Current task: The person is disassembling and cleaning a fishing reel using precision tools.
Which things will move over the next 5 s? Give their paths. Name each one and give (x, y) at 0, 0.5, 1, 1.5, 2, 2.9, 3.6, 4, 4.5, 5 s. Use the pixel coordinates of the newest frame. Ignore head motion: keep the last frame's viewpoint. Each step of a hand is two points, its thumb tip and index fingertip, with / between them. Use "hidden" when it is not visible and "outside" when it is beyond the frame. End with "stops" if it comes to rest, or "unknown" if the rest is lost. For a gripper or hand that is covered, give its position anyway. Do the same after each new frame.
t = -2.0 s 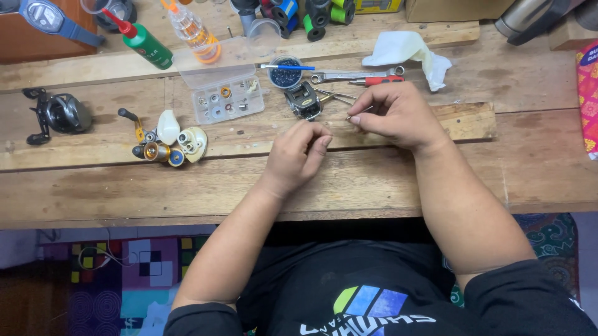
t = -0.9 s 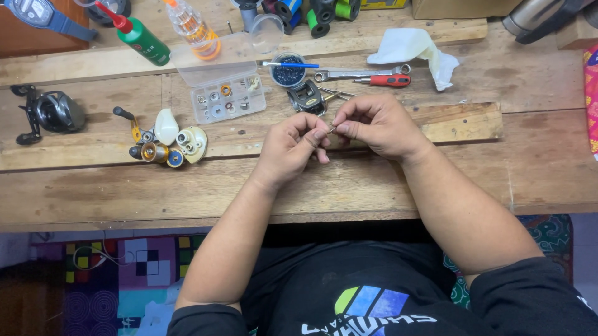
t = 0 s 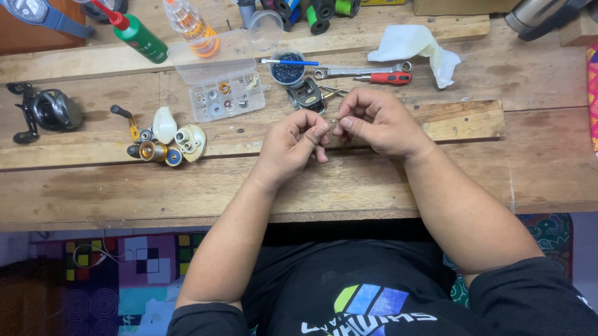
small thin metal pin: (334, 125) (329, 130) (327, 136) (328, 139) (329, 137) (330, 135) (330, 135) (329, 136) (330, 136) (330, 141)
left hand: (322, 125)/(326, 130) (318, 126)/(318, 126) (319, 130)/(319, 129) (323, 132)/(322, 132) (327, 132)/(324, 131) (328, 131)/(327, 130) (326, 132)/(324, 132) (326, 131)/(324, 132) (327, 132)/(324, 132) (330, 140)/(327, 138)
right hand: (340, 121)/(336, 115) (332, 131)/(326, 135) (331, 136)/(326, 139) (329, 138)/(326, 144) (331, 135)/(328, 143) (334, 133)/(333, 143) stops

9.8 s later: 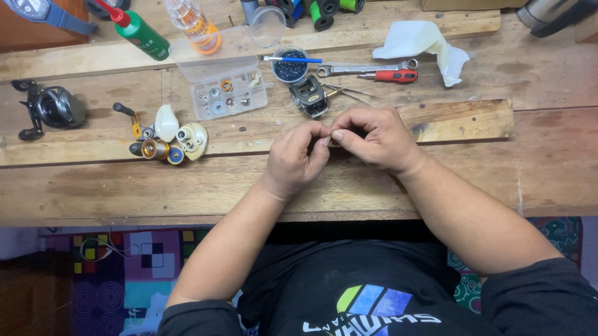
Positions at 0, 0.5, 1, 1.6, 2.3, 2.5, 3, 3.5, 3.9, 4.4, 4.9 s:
small thin metal pin: (330, 136) (329, 137) (332, 137) (335, 139) (349, 113) (347, 117) (345, 115) (345, 114) (354, 108) (343, 111) (343, 111)
left hand: (326, 137)/(328, 134) (325, 137)/(327, 134) (325, 138)/(327, 136) (329, 141)/(327, 136) (328, 130)/(326, 127) (332, 134)/(332, 129) (335, 137)/(336, 121) stops
right hand: (332, 130)/(333, 136) (334, 128)/(333, 135) (331, 130)/(330, 135) (333, 134)/(336, 139) (356, 111)/(354, 110) (354, 112)/(354, 111) (353, 110)/(355, 114) (352, 113)/(353, 111) stops

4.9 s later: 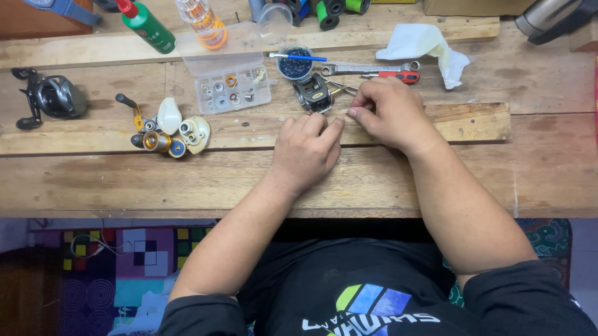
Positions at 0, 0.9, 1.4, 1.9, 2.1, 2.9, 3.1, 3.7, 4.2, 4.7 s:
dark fishing reel frame: (313, 92) (313, 92) (313, 92) (313, 92) (313, 92) (317, 97) (316, 94) (328, 96) stops
small thin metal pin: (348, 112) (348, 111) hidden hidden hidden (348, 90) (350, 88) (342, 97) (343, 106) (341, 110)
left hand: (336, 135)/(341, 121) (337, 137)/(342, 123) (331, 132)/(339, 120) (317, 112)/(310, 88) (322, 116)/(310, 73) (325, 114)/(314, 87) (324, 114)/(309, 92) (332, 119)/(314, 106) (333, 124)/(312, 114) (331, 122)/(310, 113)
right hand: (354, 113)/(359, 109) (355, 113)/(359, 111) (356, 108)/(358, 104) (354, 114)/(362, 109) (357, 101)/(363, 97) (357, 93)/(354, 89) (360, 91)/(359, 79) (345, 97)/(352, 95) (342, 108)/(347, 109) (342, 106)/(348, 108)

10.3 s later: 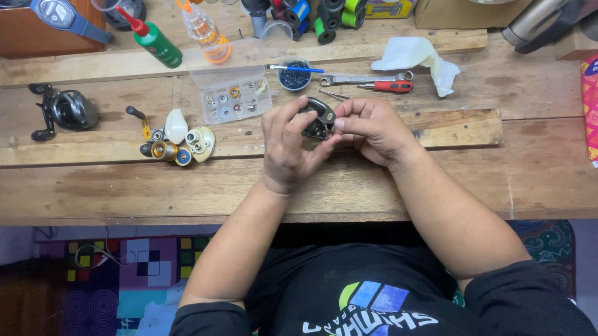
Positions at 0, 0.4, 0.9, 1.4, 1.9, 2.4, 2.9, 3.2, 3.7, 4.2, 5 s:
left hand: (338, 137)/(314, 115) (339, 136)/(313, 114) (339, 136)/(315, 115) (338, 137)/(315, 117) (339, 136)/(316, 111) (337, 137)/(316, 113) (337, 136)/(315, 112) (338, 136)/(318, 113) (329, 133)/(308, 116) (318, 133)/(306, 128) (319, 136)/(307, 131)

